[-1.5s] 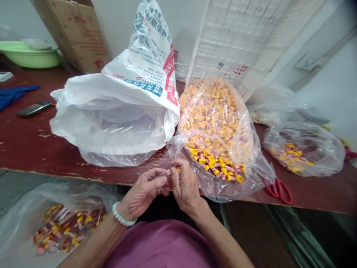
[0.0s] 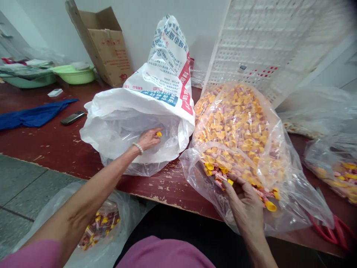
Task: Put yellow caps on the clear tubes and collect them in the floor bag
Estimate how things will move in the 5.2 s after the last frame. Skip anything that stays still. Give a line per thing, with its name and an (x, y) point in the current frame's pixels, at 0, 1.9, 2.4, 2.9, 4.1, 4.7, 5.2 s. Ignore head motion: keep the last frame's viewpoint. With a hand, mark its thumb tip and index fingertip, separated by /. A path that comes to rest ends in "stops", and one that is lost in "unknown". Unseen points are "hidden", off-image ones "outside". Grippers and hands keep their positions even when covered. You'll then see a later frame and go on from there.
yellow cap with pink-printed stem: (159, 134) (94, 204) hidden hidden hidden hidden hidden
yellow cap with pink-printed stem: (226, 180) (108, 199) hidden hidden hidden hidden hidden
yellow cap with pink-printed stem: hidden hidden hidden (240, 189) (173, 187) (146, 135) (138, 140)
left hand: (160, 139)/(163, 134) (112, 204)/(115, 192) unknown
right hand: (224, 181)/(226, 175) (219, 184)/(219, 179) (231, 188)/(233, 187) (234, 186)/(239, 179) (162, 205)/(171, 180) (229, 188)/(230, 183) (219, 182)/(218, 176)

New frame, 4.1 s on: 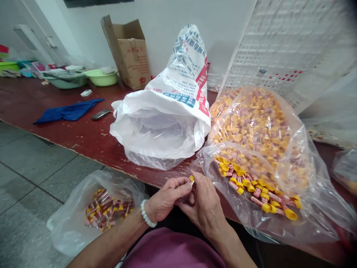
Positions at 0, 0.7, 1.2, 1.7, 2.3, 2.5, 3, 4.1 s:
yellow cap with pink-printed stem: (192, 179) (164, 133) (157, 137) (151, 134) (185, 183) (183, 180) (179, 185) (104, 206)
yellow cap with pink-printed stem: hidden hidden hidden (252, 181) (206, 182) (197, 180) (189, 186) (108, 203)
clear plastic tube: (191, 191) hidden hidden hidden (183, 187) (181, 184) hidden hidden
left hand: (194, 184)/(194, 193) (162, 135)/(165, 134) (156, 143)/(160, 140) (160, 137)/(159, 132) (203, 195)/(201, 190) (200, 190)/(198, 188) (194, 195)/(193, 193) (114, 203)/(112, 202)
right hand: (181, 195)/(191, 173) (244, 190)/(246, 186) (234, 183)/(233, 177) (252, 181)/(247, 177) (204, 184)/(199, 168) (191, 197)/(202, 170) (178, 204)/(186, 188) (235, 182)/(240, 175)

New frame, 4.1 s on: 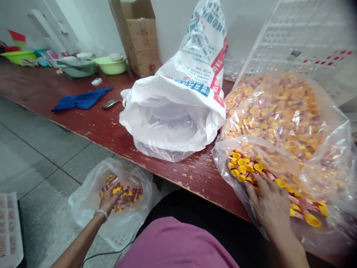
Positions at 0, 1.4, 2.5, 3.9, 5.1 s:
yellow cap with pink-printed stem: hidden (259, 187) (199, 179) (184, 167) (198, 181)
yellow cap with pink-printed stem: hidden hidden hidden (256, 170) (208, 187)
clear plastic tube: hidden hidden (199, 190) (183, 171) (195, 186)
clear plastic tube: hidden hidden hidden (193, 173) (201, 201)
left hand: (124, 189)/(122, 188) (176, 135)/(181, 132) (202, 189)/(204, 190) (200, 177)/(199, 169) (213, 194)/(210, 191)
right hand: (250, 181)/(255, 173) (257, 188)/(254, 181) (194, 191)/(196, 185) (256, 178)/(251, 175) (193, 206)/(203, 190)

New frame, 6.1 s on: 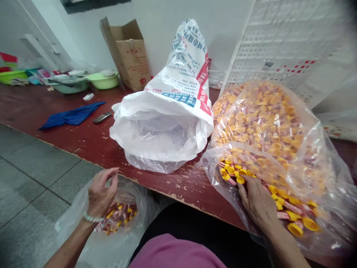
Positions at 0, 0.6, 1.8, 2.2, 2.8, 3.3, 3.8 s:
yellow cap with pink-printed stem: hidden (251, 180) (159, 149) (163, 152) (176, 138) (164, 157) (185, 180)
clear plastic tube: hidden hidden (160, 154) (163, 156) hidden hidden (183, 186)
clear plastic tube: hidden hidden hidden hidden hidden (173, 158) (195, 183)
left hand: (119, 177)/(121, 171) (155, 146)/(157, 139) (161, 141)/(165, 151) (167, 147)/(170, 148) (174, 140)/(178, 139) (177, 163)/(178, 153) (198, 191)/(198, 174)
right hand: (241, 183)/(241, 177) (251, 182)/(252, 173) (246, 196)/(244, 186) (240, 187)/(241, 177) (243, 186)/(245, 181) (229, 182)/(235, 177) (226, 174)/(226, 172)

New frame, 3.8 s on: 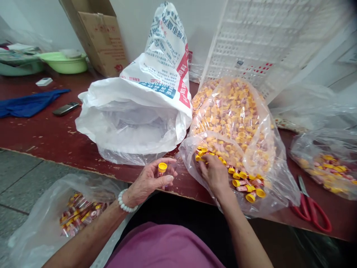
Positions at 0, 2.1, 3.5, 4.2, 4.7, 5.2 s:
yellow cap with pink-printed stem: hidden hidden (217, 178) (220, 174) (176, 168) (152, 147)
clear plastic tube: hidden hidden hidden (142, 128) (163, 176) (158, 204)
left hand: (174, 177)/(175, 162) (90, 214)/(91, 209) (153, 127)/(152, 121) (145, 127)/(143, 124) (168, 189)/(172, 175) (172, 175)/(174, 185)
right hand: (201, 160)/(201, 159) (217, 175)/(219, 173) (215, 178)/(219, 173) (220, 180)/(226, 171) (179, 172)/(183, 167) (163, 194)/(163, 180)

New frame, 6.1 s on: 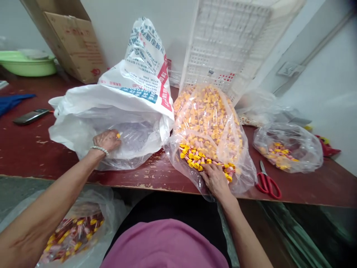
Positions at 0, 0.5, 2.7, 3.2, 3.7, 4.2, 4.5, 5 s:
yellow cap with pink-printed stem: (118, 136) (141, 164) hidden hidden hidden hidden hidden hidden
yellow cap with pink-printed stem: hidden hidden hidden hidden (207, 168) (168, 160) (168, 166) (157, 176)
clear plastic tube: (140, 178) (136, 167) hidden hidden hidden hidden hidden hidden
clear plastic tube: hidden hidden hidden hidden hidden (147, 166) (157, 170) (159, 189)
left hand: (121, 140)/(120, 138) (150, 169)/(153, 157) unknown
right hand: (203, 171)/(202, 166) (196, 163)/(200, 155) unknown

